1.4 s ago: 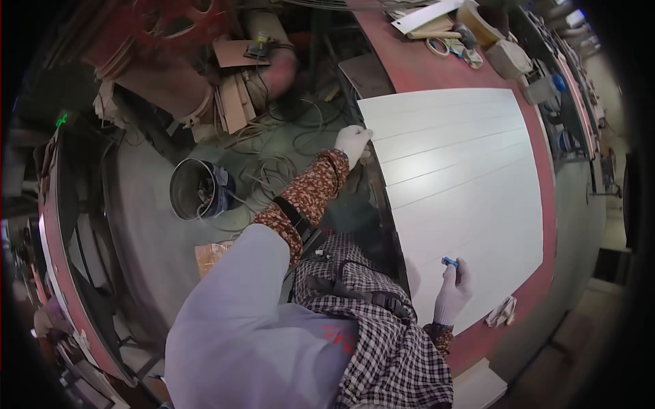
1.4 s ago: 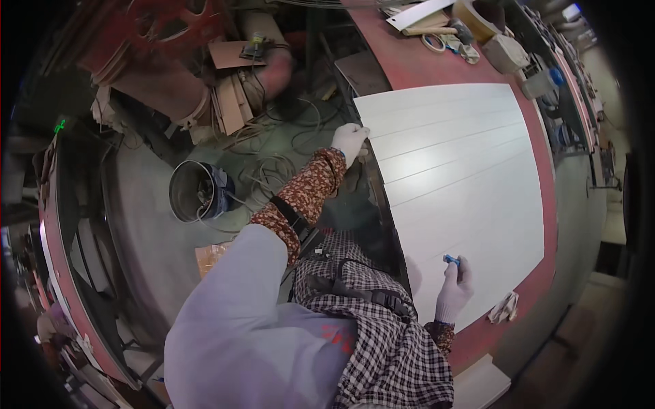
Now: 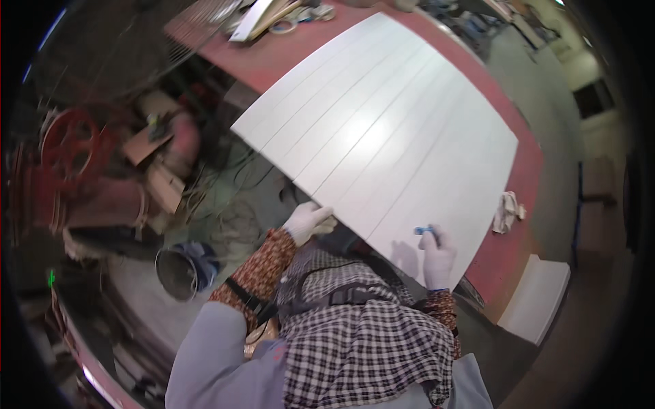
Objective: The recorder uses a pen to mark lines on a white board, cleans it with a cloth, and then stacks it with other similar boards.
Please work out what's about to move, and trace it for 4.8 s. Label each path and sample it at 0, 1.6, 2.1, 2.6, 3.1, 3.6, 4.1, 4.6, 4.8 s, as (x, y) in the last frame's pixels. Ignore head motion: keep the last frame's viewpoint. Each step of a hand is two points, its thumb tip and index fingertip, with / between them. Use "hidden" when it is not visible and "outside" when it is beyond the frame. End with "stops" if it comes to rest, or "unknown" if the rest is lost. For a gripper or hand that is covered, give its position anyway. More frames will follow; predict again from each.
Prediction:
small blue marking tool: (423, 231) (485, 185) (485, 184) (484, 183) (488, 184) (482, 182) (482, 181) (481, 176) (488, 164)
left hand: (330, 208)/(332, 210) (398, 177)/(394, 148) (398, 178)/(394, 150) (400, 179)/(397, 152) (397, 178)/(396, 151) (388, 177)/(385, 150) stops
right hand: (426, 233)/(427, 225) (490, 185)/(487, 180) (490, 183)/(486, 178) (491, 182)/(487, 177) (491, 183)/(487, 178) (488, 181)/(481, 176) (487, 181)/(481, 176) (488, 177)/(483, 172) (495, 162)/(491, 160)

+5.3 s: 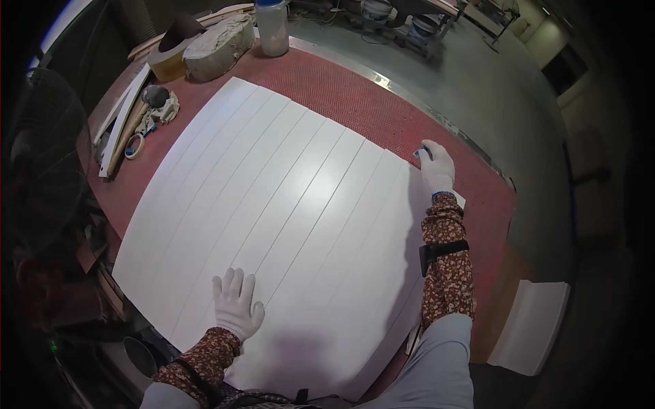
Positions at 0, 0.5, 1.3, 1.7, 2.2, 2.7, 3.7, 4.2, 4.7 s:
small blue marking tool: (422, 152) (415, 152) (454, 168) (448, 181) (442, 188) (441, 185) (437, 195) (437, 198) (432, 215)
right hand: (423, 150)/(426, 142) (411, 151)/(413, 144) (453, 164)/(456, 160) (450, 177)/(453, 174) (442, 186)/(445, 185) (446, 181)/(449, 180) (442, 189)/(443, 191) (441, 192)/(443, 193) (438, 211)/(438, 214)

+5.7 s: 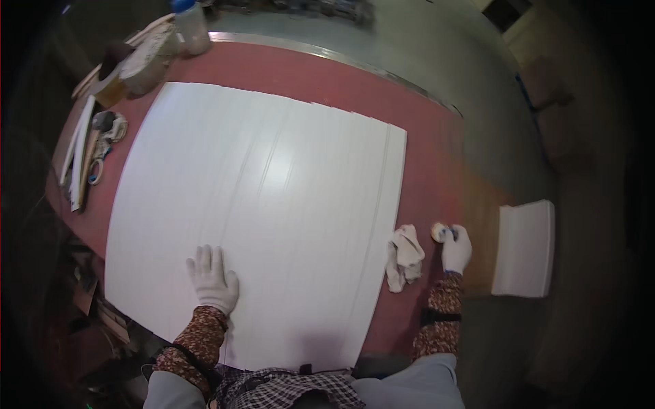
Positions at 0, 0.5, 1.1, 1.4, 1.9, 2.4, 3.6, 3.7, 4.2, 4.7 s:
white wiping cloth: (404, 257) (404, 257) (351, 237) (381, 133) (265, 301) (236, 176) (215, 162) (173, 249) (216, 160) (322, 140)
left hand: (228, 275)/(213, 250) (236, 276)/(221, 250) (229, 279)/(214, 253) (229, 284)/(214, 257) (233, 283)/(219, 256) (234, 284)/(220, 258) (225, 273)/(220, 255) (229, 272)/(225, 255) (232, 272)/(227, 257) (167, 275)/(157, 263)
right hand: (449, 231)/(453, 227) (449, 241)/(457, 232) (361, 247)/(362, 232) (374, 144)/(385, 134) (284, 292)/(275, 286) (268, 205)/(254, 188) (244, 181)/(230, 169) (208, 236)/(194, 236) (252, 173)/(240, 164) (320, 157)/(317, 140)

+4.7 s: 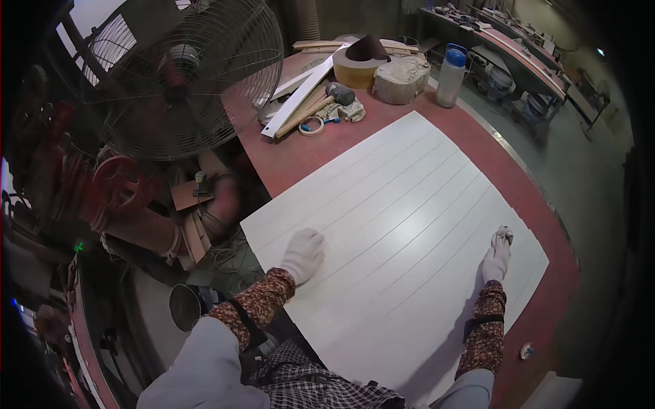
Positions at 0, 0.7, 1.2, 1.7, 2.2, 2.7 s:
white wiping cloth: (503, 236) (426, 184) (360, 122) (373, 117) (402, 106) (397, 108)
left hand: (321, 253)/(321, 238) (304, 203)/(303, 187) (299, 206)/(300, 188) (295, 207)/(295, 188) (296, 207)/(297, 188) (303, 207)/(303, 188)
right hand: (488, 247)/(492, 233) (424, 213)/(428, 199) (364, 153)/(364, 141) (379, 138)/(378, 127) (395, 130)/(399, 115) (399, 133)/(402, 118)

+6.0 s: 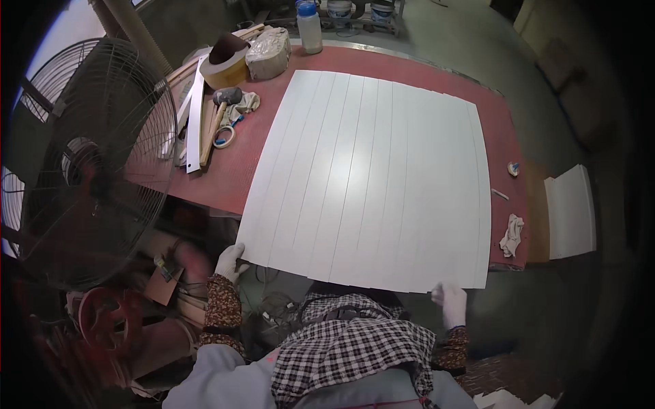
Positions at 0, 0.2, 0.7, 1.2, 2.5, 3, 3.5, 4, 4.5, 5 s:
long white slat with end holes: (270, 153) (274, 156) (276, 160) (281, 161) (270, 163) (265, 165) (262, 163) (257, 164) (264, 163) (257, 166)
long white slat with end holes: (287, 156) (287, 156) (287, 156) (287, 156) (287, 156) (301, 166) (288, 165) (288, 167) (278, 168) (278, 168)
left hand: (241, 244)/(245, 245) (246, 239)/(254, 241) (261, 240)/(267, 239) (281, 243)/(284, 244) (247, 237)/(250, 235) (295, 256)/(281, 234) (269, 242)/(277, 242) (267, 231)/(258, 209) (252, 231)/(255, 236) (291, 269)/(286, 240)
right hand: (448, 282)/(441, 285) (390, 296)/(384, 300) (356, 283)/(352, 289) (345, 284)/(341, 289) (309, 280)/(309, 282) (316, 266)/(299, 269) (291, 263)/(285, 262) (281, 268)/(290, 267) (302, 260)/(286, 264) (301, 260)/(306, 253)

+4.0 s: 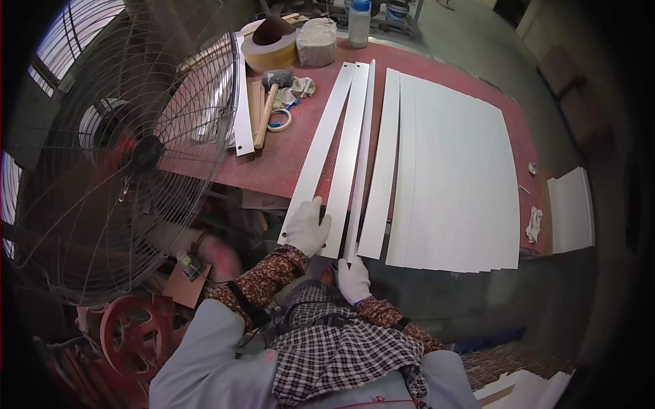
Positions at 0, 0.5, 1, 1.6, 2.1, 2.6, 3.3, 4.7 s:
long white slat with end holes: (315, 150) (319, 150) (316, 152) (316, 152) (316, 152) (320, 150) (320, 150) (324, 133)
long white slat with end holes: (347, 155) (340, 155) (340, 155) (340, 155) (342, 151) (342, 155) (338, 153) (337, 138)
long white slat with end holes: (385, 161) (385, 161) (381, 156) (375, 158) (379, 158) (383, 159) (379, 157) (365, 147)
left hand: (329, 220)/(316, 197) (308, 221)/(306, 227) (354, 259)/(348, 229) (334, 242)/(330, 216) (335, 244)/(334, 216) (306, 214)/(290, 200) (306, 219)/(303, 221) (382, 235)/(365, 233)
right hand: (341, 258)/(346, 258) (361, 249)/(342, 255) (361, 250)/(362, 242) (363, 251)/(359, 252) (364, 258)/(362, 262) (368, 253)/(366, 247) (369, 243)/(364, 237) (474, 263)/(461, 260)

